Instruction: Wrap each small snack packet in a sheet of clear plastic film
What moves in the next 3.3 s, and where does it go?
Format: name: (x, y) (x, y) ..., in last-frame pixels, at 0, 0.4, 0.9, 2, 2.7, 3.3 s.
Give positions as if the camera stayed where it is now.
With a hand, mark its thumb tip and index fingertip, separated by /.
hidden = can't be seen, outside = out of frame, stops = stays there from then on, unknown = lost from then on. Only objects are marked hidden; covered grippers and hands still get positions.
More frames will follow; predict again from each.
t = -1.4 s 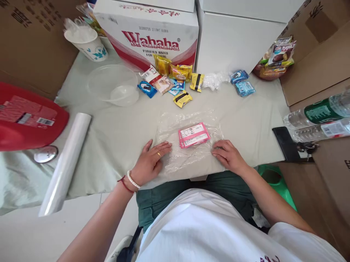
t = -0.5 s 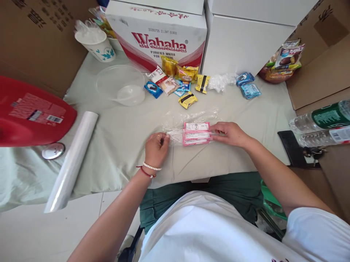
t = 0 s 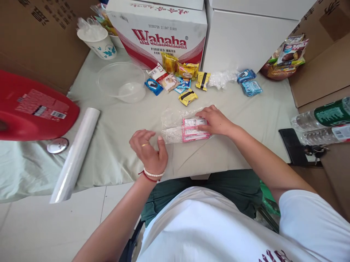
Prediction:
clear plastic film sheet: (187, 128) (189, 127) (196, 129) (193, 134) (201, 132) (198, 133)
left hand: (161, 139)/(158, 135) (190, 143)/(195, 133) (191, 138)/(195, 131) (176, 134)/(171, 129) (200, 145)/(195, 130) (196, 144)/(196, 130)
right hand: (197, 127)/(195, 118) (192, 124)/(193, 128) (192, 118)/(189, 117) (198, 139)/(186, 139) (212, 142)/(205, 137) (206, 127)/(207, 129)

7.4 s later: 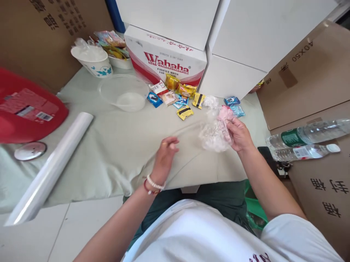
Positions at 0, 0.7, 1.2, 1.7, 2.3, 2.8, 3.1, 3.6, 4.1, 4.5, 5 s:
clear plastic film sheet: (215, 135) (193, 153) (185, 157) (184, 154) (184, 151) (183, 149) (185, 148) (190, 145) (191, 144) (192, 142) (186, 140)
left hand: (173, 144)/(177, 140) (181, 140)/(180, 145) (172, 134)/(174, 141) (170, 134)/(172, 141) (169, 132)/(171, 137) (187, 156)/(176, 145) (167, 155)/(159, 148) (178, 143)/(167, 132) (168, 128)/(162, 129) (177, 146)/(181, 139) (177, 161)/(175, 136)
right hand: (224, 121)/(225, 121) (204, 160)/(200, 147) (194, 166)/(192, 161) (194, 168)/(191, 159) (199, 171)/(198, 160) (185, 157)/(186, 156) (201, 146)/(201, 146) (201, 145)/(201, 146) (209, 149)/(210, 150) (207, 151)/(208, 148) (211, 159)/(208, 150)

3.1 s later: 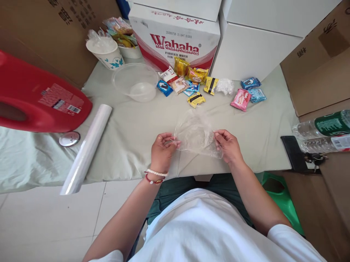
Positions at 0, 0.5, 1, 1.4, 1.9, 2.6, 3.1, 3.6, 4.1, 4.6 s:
clear plastic film sheet: (197, 135) (201, 133) (203, 132) (204, 130) (197, 128) (192, 136) stops
golden yellow snack packet: (182, 67) (182, 67) (182, 67) (182, 67) (182, 67) (182, 67) (189, 55) (197, 130) (195, 130) (189, 134)
left hand: (179, 143)/(171, 136) (190, 131)/(178, 119) (179, 116)/(173, 117) (189, 135)/(192, 127) (190, 150)/(187, 124) (189, 152)/(186, 131) (191, 152)/(186, 129) (178, 136)/(181, 125) (174, 133)/(169, 120) (172, 132)/(169, 119)
right hand: (214, 134)/(213, 134) (214, 133)/(213, 135) (223, 137)/(223, 139) (220, 140)/(221, 137) (225, 148)/(221, 139) (194, 93)/(190, 92) (190, 55)/(194, 60) (208, 131)/(207, 126) (204, 140)/(198, 129) (198, 138)/(190, 128)

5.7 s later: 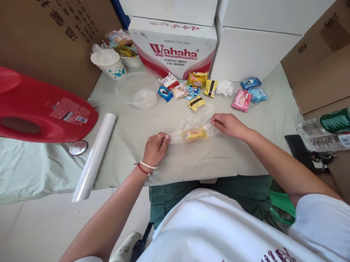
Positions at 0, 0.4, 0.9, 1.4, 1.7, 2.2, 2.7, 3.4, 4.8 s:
clear plastic film sheet: (193, 130) (193, 130) (193, 127) (183, 131) (202, 131) (195, 131) (194, 122) (239, 81) (237, 86)
golden yellow snack packet: (195, 134) (195, 134) (195, 134) (182, 131) (194, 130) (189, 131) (193, 123) (239, 82) (237, 86)
white tray of snack packets: (125, 49) (125, 49) (125, 49) (125, 49) (125, 49) (125, 49) (125, 49) (125, 49) (122, 42)
white paper cup with blue pattern: (110, 64) (110, 64) (110, 64) (110, 64) (110, 64) (110, 64) (110, 64) (110, 64) (103, 61)
left hand: (168, 137)/(170, 140) (168, 131)/(171, 130) (173, 128)/(164, 120) (167, 125)/(166, 127) (183, 128)/(187, 129) (191, 141)/(194, 130) (178, 159)/(181, 153) (167, 161)/(171, 150) (131, 64)/(128, 63)
right hand: (214, 124)/(212, 127) (192, 120)/(183, 119) (173, 103)/(179, 111) (187, 137)/(179, 136) (188, 146)/(183, 143) (208, 129)/(206, 128) (172, 134)/(177, 126) (245, 75)/(243, 74) unknown

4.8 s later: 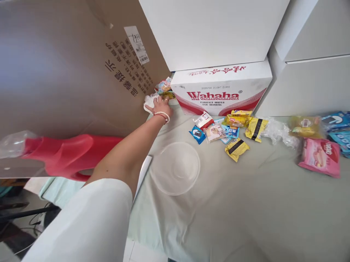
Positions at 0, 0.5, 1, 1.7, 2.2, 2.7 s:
white tray of snack packets: (166, 90) (165, 90) (166, 121) (181, 134) (187, 139) (187, 139)
white paper cup with blue pattern: (151, 106) (151, 106) (140, 140) (150, 147) (156, 161) (155, 184)
crumpled wad of clear plastic film: (150, 100) (152, 102) (140, 137) (148, 147) (151, 162) (151, 162)
left hand: (171, 106)/(169, 104) (170, 110)/(171, 103) (159, 143)/(163, 136) (169, 155)/(173, 152) (166, 166)/(171, 160) (152, 206)/(160, 200)

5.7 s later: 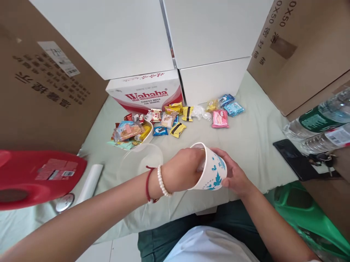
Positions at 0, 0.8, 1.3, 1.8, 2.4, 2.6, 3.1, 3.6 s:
pink snack packet: (220, 119) (220, 119) (220, 119) (220, 119) (220, 119) (217, 118) (231, 131) (205, 162)
clear plastic film sheet: (220, 119) (220, 119) (220, 119) (220, 119) (220, 119) (217, 118) (231, 131) (205, 162)
white paper cup with blue pattern: (209, 170) (265, 147) (254, 72) hidden hidden hidden hidden hidden
crumpled wad of clear plastic film: (200, 164) (204, 99) (201, 101) stops
clear plastic bowl: (141, 166) (141, 166) (141, 166) (141, 166) (158, 185) (156, 187) (199, 167) (207, 161)
left hand: (208, 175)/(208, 170) (205, 107)/(201, 90) unknown
right hand: (222, 183)/(208, 149) (284, 149)/(268, 143) (263, 77)/(252, 86) (259, 149)/(260, 150) (233, 121)/(237, 126) (215, 116)/(219, 115) (232, 133)/(234, 122) (206, 160)/(203, 151)

